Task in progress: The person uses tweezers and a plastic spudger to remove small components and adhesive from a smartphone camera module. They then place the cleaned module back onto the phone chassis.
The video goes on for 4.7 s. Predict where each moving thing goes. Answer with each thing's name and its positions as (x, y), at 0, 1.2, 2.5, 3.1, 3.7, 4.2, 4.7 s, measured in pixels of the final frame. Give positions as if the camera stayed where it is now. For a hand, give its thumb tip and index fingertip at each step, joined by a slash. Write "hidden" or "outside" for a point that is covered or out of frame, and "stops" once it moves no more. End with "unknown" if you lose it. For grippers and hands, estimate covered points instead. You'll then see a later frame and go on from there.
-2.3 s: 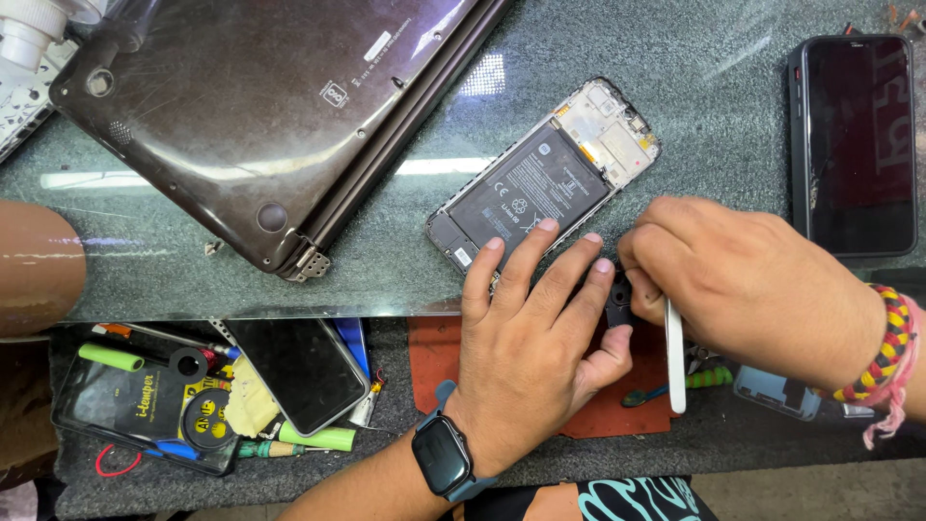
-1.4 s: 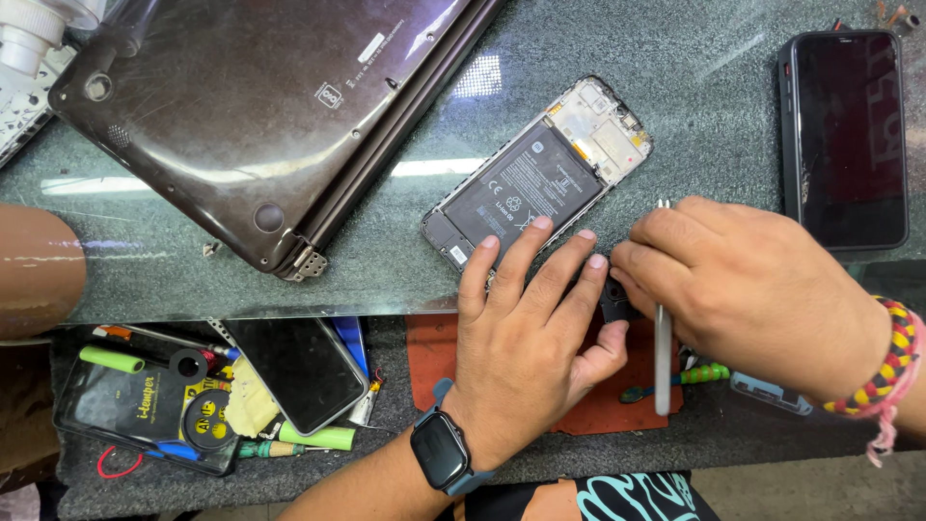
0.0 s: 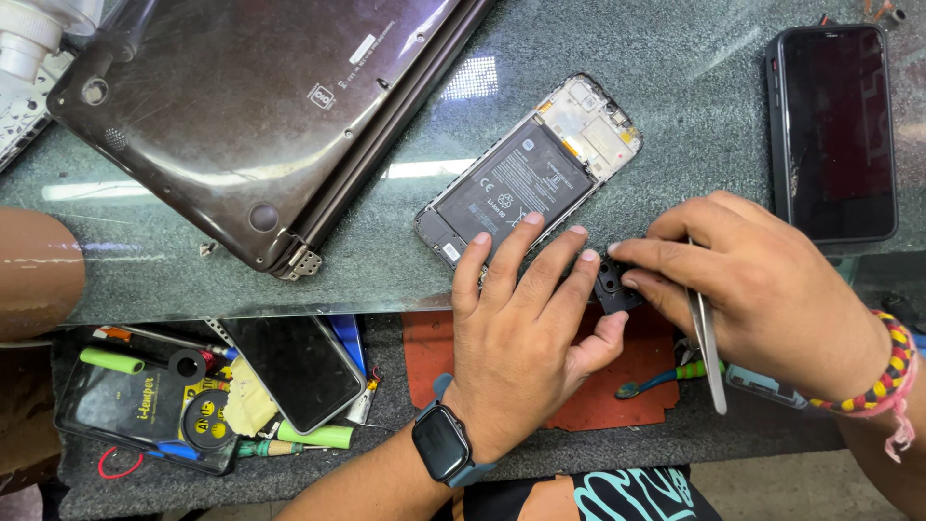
metal tweezers: (705, 333) (727, 320) (772, 354) (707, 345) (712, 332) (656, 328) (763, 328)
black camera module cover: (622, 285) (635, 264) (635, 257) (634, 257) (629, 271) (606, 283) (632, 276)
right hand: (638, 292)/(626, 250) (666, 269)/(684, 246) (690, 294)/(699, 288) (643, 295)/(647, 266) (639, 282)/(654, 252) (614, 272)/(607, 243) (664, 260)/(670, 256)

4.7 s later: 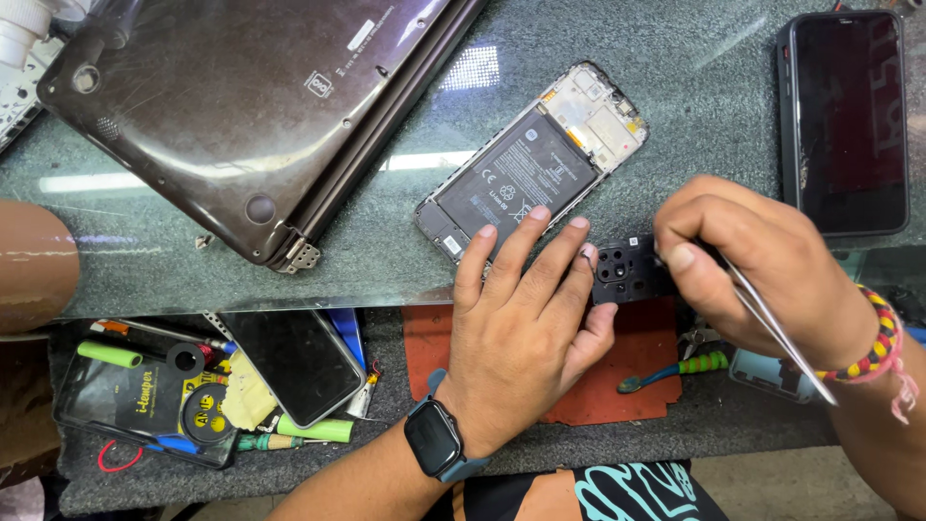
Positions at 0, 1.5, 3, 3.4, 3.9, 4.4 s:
metal tweezers: (771, 326) (821, 316) (846, 284) (836, 288) (866, 283) (815, 278)
black camera module cover: (635, 271) (649, 256) (643, 253) (643, 253) (695, 256) (678, 289)
left hand: (605, 306)/(588, 257) (648, 352)/(647, 314) (586, 281)/(592, 250) (591, 279)/(595, 251) (612, 316)/(629, 293) (637, 311)/(647, 270)
right hand: (669, 254)/(675, 251) (706, 366)/(734, 353) (779, 323)/(816, 291) (744, 314)/(775, 289) (791, 313)/(818, 293) (711, 290)/(721, 266)

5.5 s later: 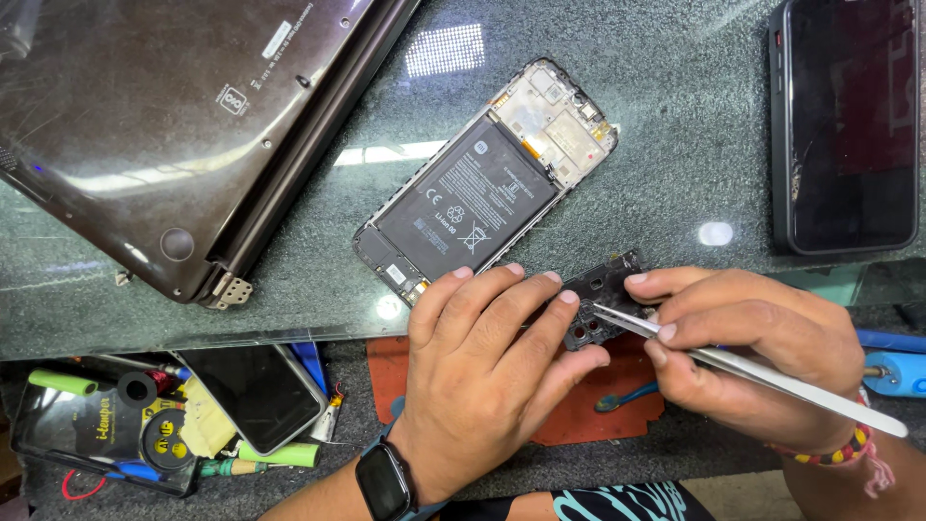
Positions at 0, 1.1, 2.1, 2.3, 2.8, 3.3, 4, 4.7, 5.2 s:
metal tweezers: (750, 369) (742, 372) (851, 378) (667, 439) (619, 421) stops
blue spudger with blade tip: hidden hidden hidden outside outside (900, 340) (888, 441) (737, 326) (691, 314)
left hand: (599, 361)/(569, 299) (597, 362)/(566, 301) (591, 352)/(564, 295) (588, 345)/(566, 299) (580, 334)/(573, 294) (579, 337)/(574, 294) (572, 337)/(571, 299) (579, 346)/(565, 309) (576, 347)/(562, 313)
right hand: (652, 344)/(675, 326) (644, 346)/(665, 334) (844, 355)/(787, 394) (657, 463)/(674, 442) (771, 354)/(801, 314) (857, 337)/(863, 309) (847, 335)/(857, 314) (741, 333)/(714, 278) (698, 336)/(664, 298)

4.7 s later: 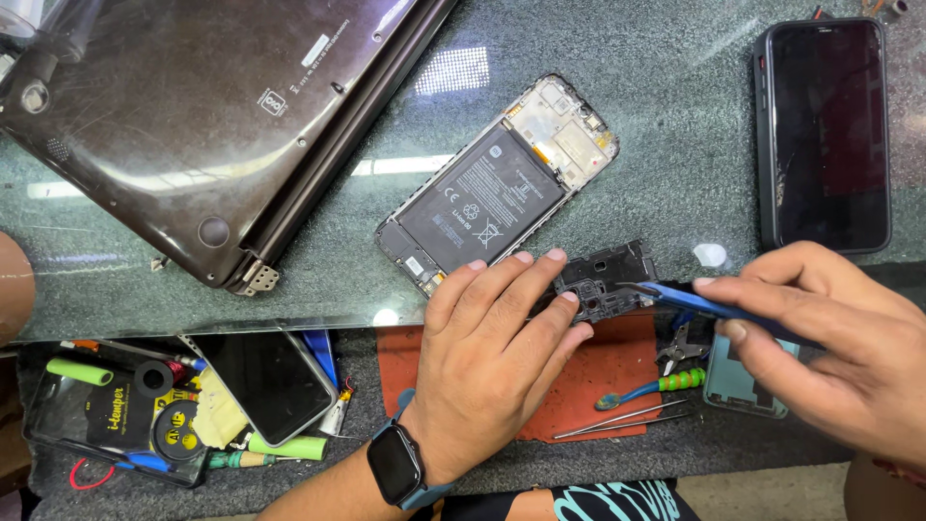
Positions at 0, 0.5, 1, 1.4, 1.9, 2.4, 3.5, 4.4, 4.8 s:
blue spudger with blade tip: (723, 310) (683, 297) (678, 294) (676, 292) (671, 290) (669, 289) (670, 290) (676, 290) (673, 271)
right hand: (731, 331)/(706, 281) (692, 334)/(660, 297) (686, 330)/(656, 293) (683, 327)/(655, 290) (671, 321)/(654, 281) (670, 320)/(652, 281) (670, 324)/(651, 286) (715, 312)/(695, 254) (718, 319)/(660, 289)

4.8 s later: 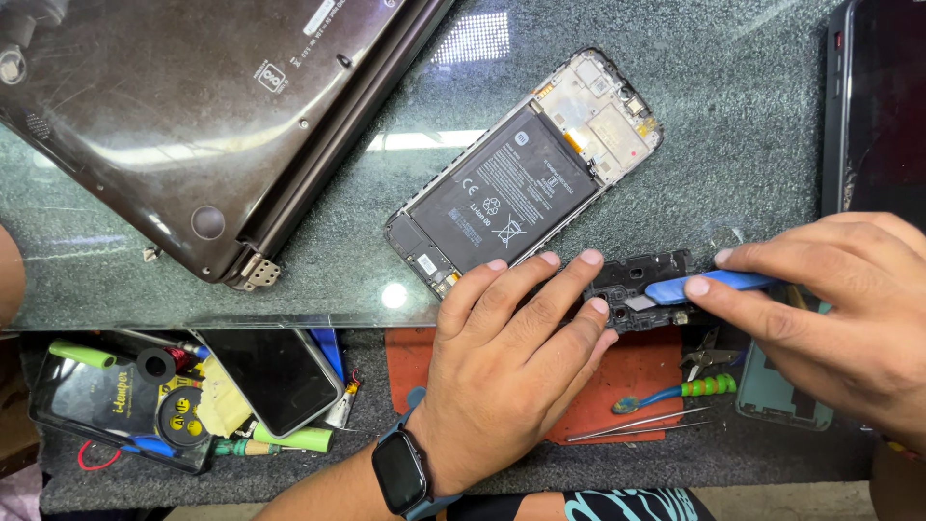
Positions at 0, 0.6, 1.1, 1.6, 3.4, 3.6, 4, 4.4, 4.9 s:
blue spudger with blade tip: (728, 282) (728, 280) (751, 294) (742, 294) stops
right hand: (756, 324)/(696, 291) (734, 314)/(696, 292) (701, 329)/(662, 269) (724, 341)/(650, 273) (700, 350)/(650, 314) (701, 351)/(650, 313) (693, 344)/(646, 307) (690, 351)/(646, 313) (690, 355)/(644, 310)

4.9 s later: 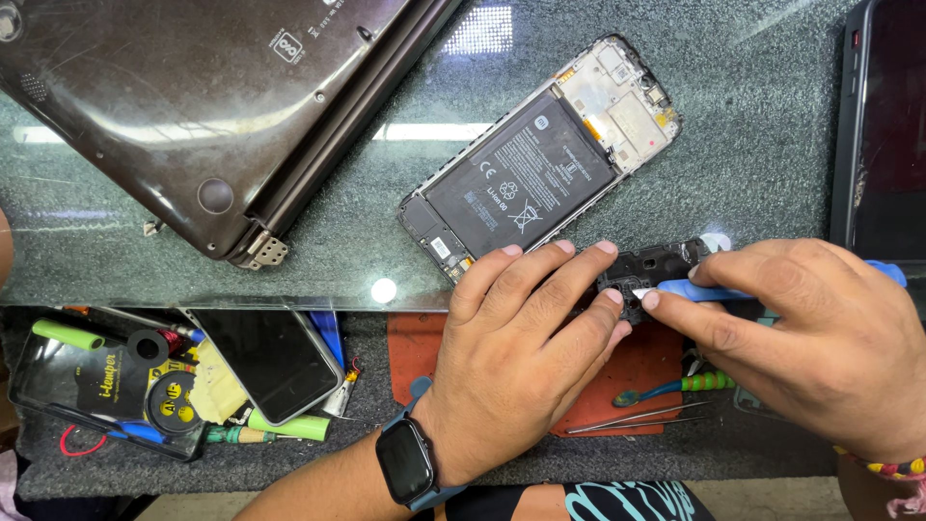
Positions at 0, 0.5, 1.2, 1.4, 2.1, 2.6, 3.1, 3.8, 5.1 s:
black camera module cover: (651, 275) (653, 274) (670, 296) (670, 298) (657, 288) (655, 295) (661, 302) (661, 302) (718, 306)
blue spudger with blade tip: (750, 287) (751, 287) hidden hidden (772, 343) (772, 343) (772, 343) (772, 343) hidden
blue and green toothbrush: (676, 385) (676, 385) (676, 385) (676, 385) (680, 384) (683, 387) (719, 401) (711, 368) (669, 401)
open phone chassis with battery: (538, 164) (538, 164) (538, 164) (538, 164) (538, 164) (538, 164) (538, 164) (607, 193) (620, 207)
left hand: (621, 335)/(614, 297) (619, 333)/(613, 299) (623, 342)/(615, 304) (615, 334)/(610, 303) (635, 352)/(613, 289) (621, 346)/(611, 298) (520, 312)/(457, 213) (578, 344)/(546, 282) (501, 302)/(503, 269)
right hand: (699, 348)/(657, 301) (695, 339)/(654, 295) (765, 350)/(749, 311) (718, 405)/(688, 362) (723, 407)/(713, 370) (707, 415)/(697, 378) (721, 415)/(727, 380) (708, 388)/(704, 344) (665, 338)/(681, 313)

